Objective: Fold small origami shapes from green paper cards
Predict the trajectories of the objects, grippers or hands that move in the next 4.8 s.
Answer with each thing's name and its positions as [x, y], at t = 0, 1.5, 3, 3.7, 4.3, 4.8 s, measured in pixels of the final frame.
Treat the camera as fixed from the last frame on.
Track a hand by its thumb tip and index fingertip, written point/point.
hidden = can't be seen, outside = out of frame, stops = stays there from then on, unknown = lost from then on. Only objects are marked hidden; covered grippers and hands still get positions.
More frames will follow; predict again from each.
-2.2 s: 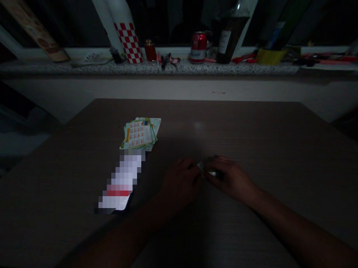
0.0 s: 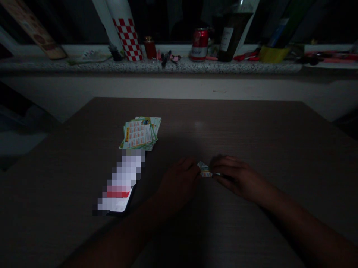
folded green paper card: [205, 170] [214, 180] [214, 182] [220, 183] [219, 179] [217, 187]
left hand: [200, 175]/[201, 176] [210, 182]/[211, 183] [212, 180]/[207, 181] [212, 193]/[189, 186] [204, 180]/[203, 179] [212, 188]/[213, 189]
right hand: [215, 178]/[208, 176] [219, 185]/[216, 182] [223, 184]/[220, 187] [228, 183]/[225, 185] [228, 185]/[227, 184] [222, 188]/[222, 191]

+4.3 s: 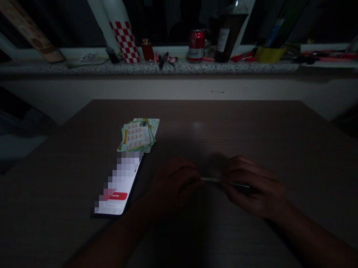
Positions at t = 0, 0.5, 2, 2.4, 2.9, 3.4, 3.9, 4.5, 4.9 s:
folded green paper card: [215, 180] [214, 188] [220, 194] [218, 190] [219, 185] [219, 186] [219, 188] [218, 192] [218, 192]
left hand: [200, 182]/[199, 181] [209, 189]/[209, 190] [213, 194]/[212, 195] [213, 193]/[213, 193] [205, 188]/[205, 188] [204, 188]/[206, 189] [207, 191]/[207, 192] [209, 193]/[210, 193] [209, 194]/[211, 194]
right hand: [225, 186]/[223, 186] [219, 189]/[219, 193] [220, 194]/[221, 197] [222, 192]/[223, 198] [231, 188]/[231, 192] [230, 183]/[233, 190] [227, 191]/[229, 195] [222, 194]/[224, 194] [221, 194]/[223, 196]

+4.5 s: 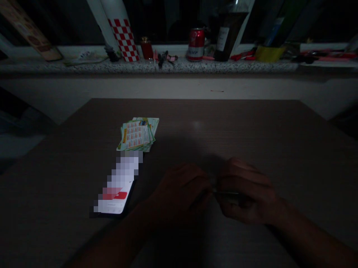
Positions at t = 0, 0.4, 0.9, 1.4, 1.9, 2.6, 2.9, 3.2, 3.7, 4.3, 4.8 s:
folded green paper card: [216, 191] [216, 191] [220, 198] [215, 190] [221, 183] [214, 187] [219, 201] [221, 203] [216, 201] stops
left hand: [207, 193]/[208, 193] [208, 194]/[209, 194] [211, 196]/[211, 197] [199, 189]/[201, 191] [192, 178]/[190, 179] [208, 190]/[208, 189] [207, 184]/[209, 190] [210, 191]/[211, 191] [206, 189]/[207, 190] [205, 187]/[205, 189] [205, 190]/[205, 191]
right hand: [221, 193]/[222, 194] [219, 194]/[221, 196] [216, 197]/[219, 200] [222, 191]/[223, 197] [228, 185]/[228, 189] [215, 191]/[212, 192] [214, 193]/[214, 195] [214, 192]/[215, 197] [212, 190]/[212, 196] stops

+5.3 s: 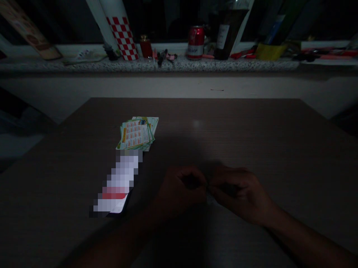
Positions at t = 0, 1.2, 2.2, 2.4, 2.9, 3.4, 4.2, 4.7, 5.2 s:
folded green paper card: [212, 199] [216, 198] [217, 214] [217, 217] [209, 189] [213, 188] [205, 198] stops
left hand: [206, 193]/[206, 188] [207, 189]/[207, 190] [203, 200]/[200, 204] [202, 201]/[199, 208] [193, 179]/[196, 187] [208, 185]/[208, 188] [211, 187]/[208, 195] [209, 185]/[206, 191] [209, 187]/[207, 195]
right hand: [211, 190]/[212, 196] [211, 185]/[211, 190] [210, 198]/[214, 207] [209, 200]/[216, 211] [214, 184]/[212, 188] [215, 179]/[215, 176] [214, 180]/[215, 180] [214, 185]/[210, 186] [211, 186]/[211, 192]

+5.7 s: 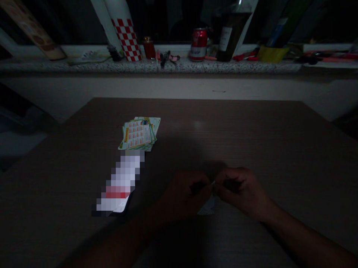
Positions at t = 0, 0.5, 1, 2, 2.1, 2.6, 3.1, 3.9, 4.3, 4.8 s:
folded green paper card: [208, 204] [209, 212] [211, 206] [213, 168] [212, 167] [206, 167] [210, 171] [222, 182] [227, 192] [221, 178]
left hand: [211, 189]/[210, 198] [215, 194]/[212, 204] [214, 191]/[211, 201] [197, 168]/[198, 171] [196, 168]/[197, 169] [197, 173]/[197, 167] [202, 181]/[202, 174] [204, 178]/[203, 174] [211, 185]/[211, 186] [206, 175]/[204, 181]
right hand: [214, 188]/[218, 194] [219, 194]/[222, 200] [219, 192]/[219, 193] [224, 170]/[225, 172] [222, 171]/[222, 171] [216, 173]/[214, 168] [216, 176]/[212, 165] [217, 178]/[213, 178] [212, 189]/[215, 186] [218, 179]/[223, 172]

